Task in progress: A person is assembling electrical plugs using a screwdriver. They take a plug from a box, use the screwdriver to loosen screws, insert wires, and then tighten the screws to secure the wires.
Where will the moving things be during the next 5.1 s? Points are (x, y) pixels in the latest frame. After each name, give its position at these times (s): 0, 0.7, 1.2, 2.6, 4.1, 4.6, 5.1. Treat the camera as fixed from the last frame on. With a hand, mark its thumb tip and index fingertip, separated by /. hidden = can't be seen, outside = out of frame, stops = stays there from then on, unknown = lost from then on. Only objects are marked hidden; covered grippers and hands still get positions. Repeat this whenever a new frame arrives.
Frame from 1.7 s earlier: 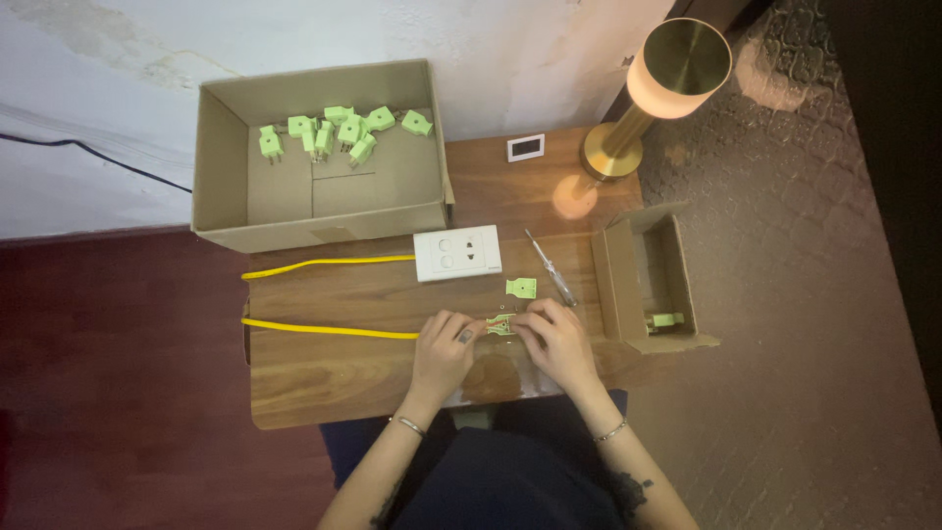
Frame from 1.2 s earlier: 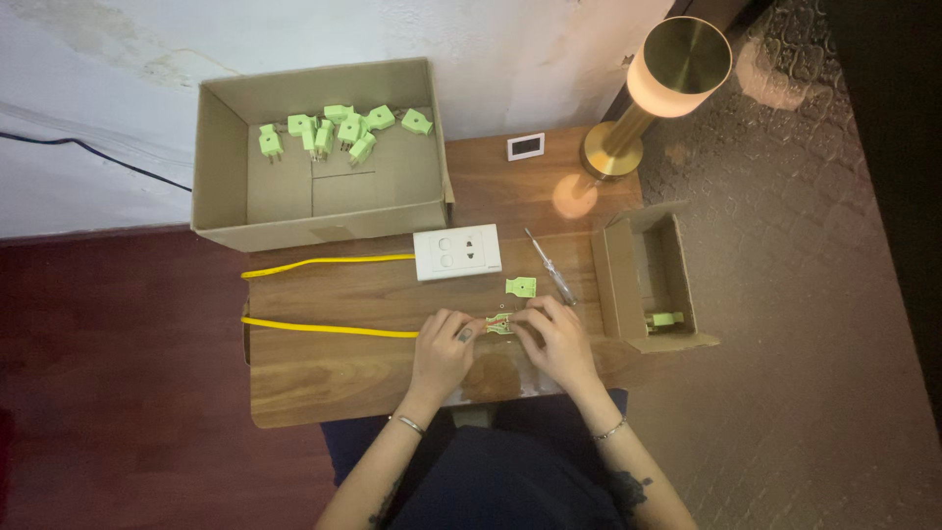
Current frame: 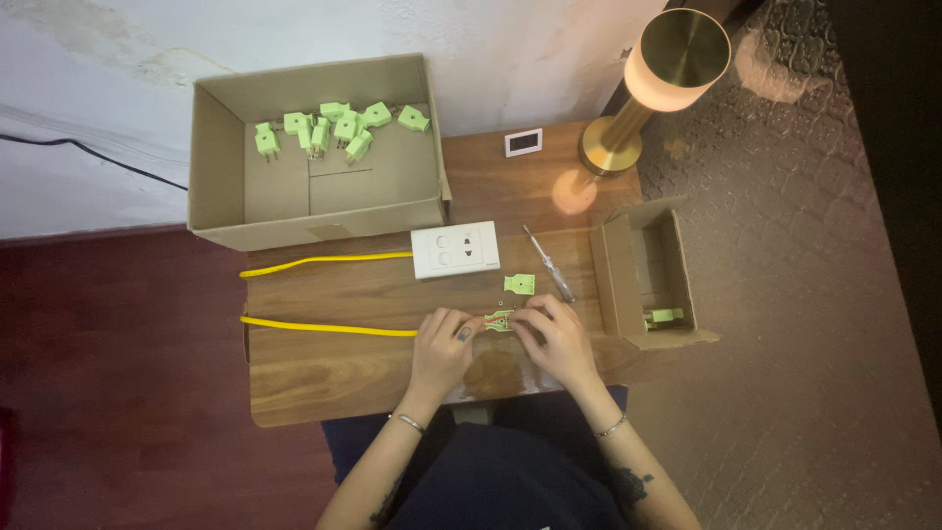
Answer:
green plug cover: (520, 284) (520, 284) (520, 284) (515, 282) (500, 322) stops
right hand: (514, 324)/(514, 319) (514, 324)/(514, 319) (533, 306)/(525, 296) (531, 292)/(523, 269) (507, 335)/(502, 311) stops

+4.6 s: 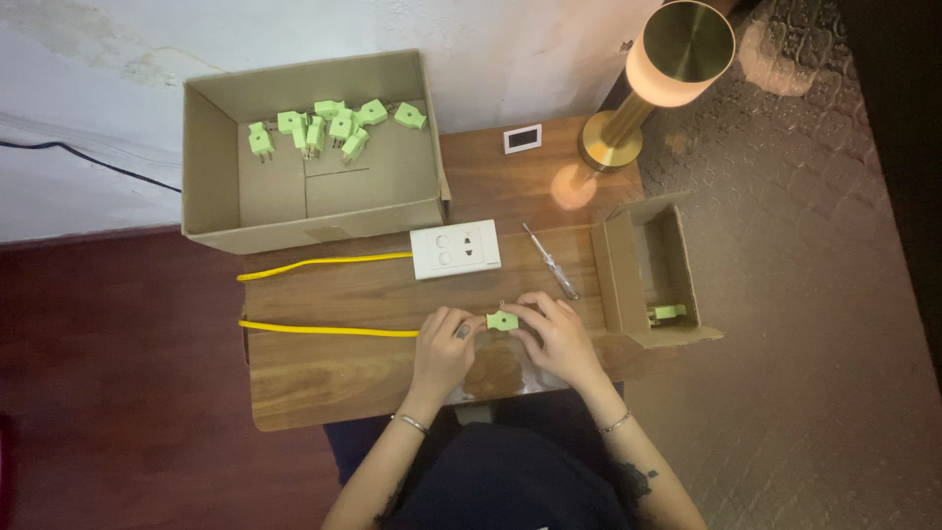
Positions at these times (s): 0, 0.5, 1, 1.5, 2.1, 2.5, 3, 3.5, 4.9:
left hand: (484, 324)/(482, 324) (485, 325)/(484, 325) (506, 329)/(502, 317) (504, 329)/(501, 328) (497, 327)/(500, 332) (499, 325)/(500, 324) (500, 307)/(501, 304) (500, 305)/(496, 299) (499, 337)/(501, 327)

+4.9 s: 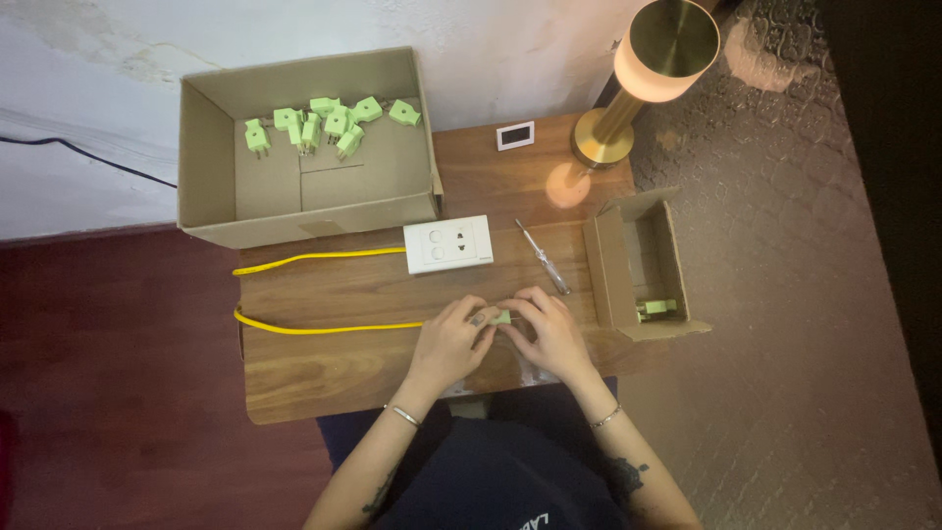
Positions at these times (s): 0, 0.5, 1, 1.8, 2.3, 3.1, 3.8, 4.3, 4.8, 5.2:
green plug body with metal prongs: (500, 317) (501, 325) (502, 331) (494, 290) (492, 289) stops
green plug cover: (500, 315) (501, 323) (502, 330) (494, 290) (492, 289) stops
clear-handled screwdriver: (543, 258) (543, 258) (543, 258) (543, 258) (543, 258) (543, 258) (543, 258) (543, 258) (540, 259) (549, 291)
left hand: (491, 331)/(493, 322) (486, 336)/(493, 330) (489, 337)/(492, 331) (488, 303)/(487, 293) (487, 302)/(485, 291) (480, 291)/(477, 282) (487, 300)/(486, 290) (489, 301)/(487, 292) (484, 297)/(484, 290) (483, 296)/(483, 288)
right hand: (501, 328)/(502, 307) (502, 340)/(502, 315) (500, 342)/(501, 321) (512, 302)/(511, 298) (513, 301)/(514, 298) (499, 290)/(498, 289) (495, 294)/(495, 294) (498, 293)/(503, 286) (544, 286)/(556, 280) (555, 306)/(558, 295)

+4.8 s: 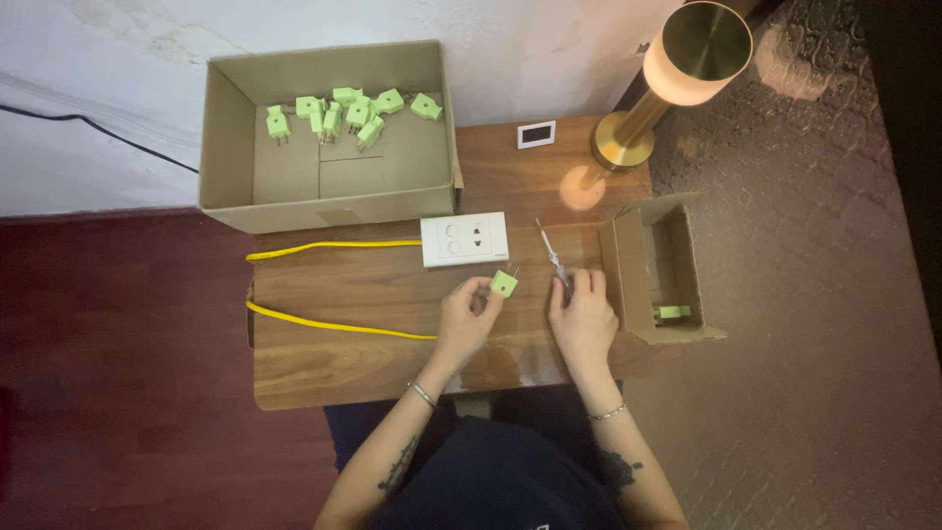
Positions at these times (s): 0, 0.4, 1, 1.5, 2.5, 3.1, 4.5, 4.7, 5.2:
clear-handled screwdriver: (555, 259) (564, 291) (538, 310) stops
right hand: (557, 286)/(570, 281) (569, 306)/(573, 295) (555, 332)/(547, 320) (553, 330)/(549, 320) (549, 318)/(548, 303) stops

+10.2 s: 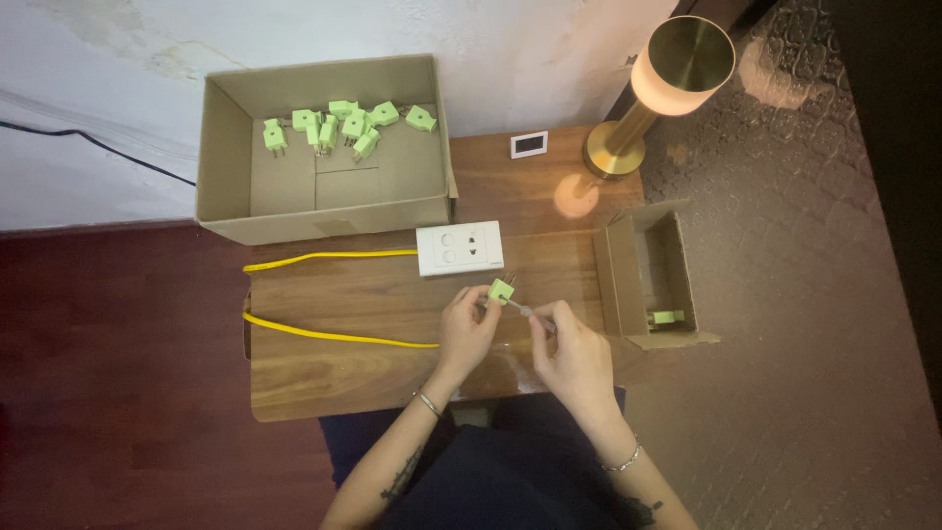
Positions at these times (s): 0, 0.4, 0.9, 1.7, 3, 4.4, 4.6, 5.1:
green plug body with metal prongs: (500, 291) (501, 292) (500, 291) (503, 293) (476, 246) stops
green plug cover: (500, 291) (501, 292) (500, 291) (503, 293) (476, 246) stops
clear-handled screwdriver: (531, 314) (535, 311) (538, 312) (549, 279) stops
yellow cable: (350, 339) (351, 337) (351, 339) (350, 339) (358, 292) (356, 284) stops
left hand: (496, 301)/(496, 293) (495, 302)/(497, 293) (494, 301)/(496, 291) (498, 308)/(498, 295) (461, 267)/(443, 245) (463, 264)/(447, 236) (460, 264)/(447, 237) (454, 262)/(446, 242)
right hand: (535, 324)/(537, 323) (533, 316)/(543, 319) (543, 317)/(549, 317) (551, 300)/(560, 299) (467, 256)/(464, 240) stops

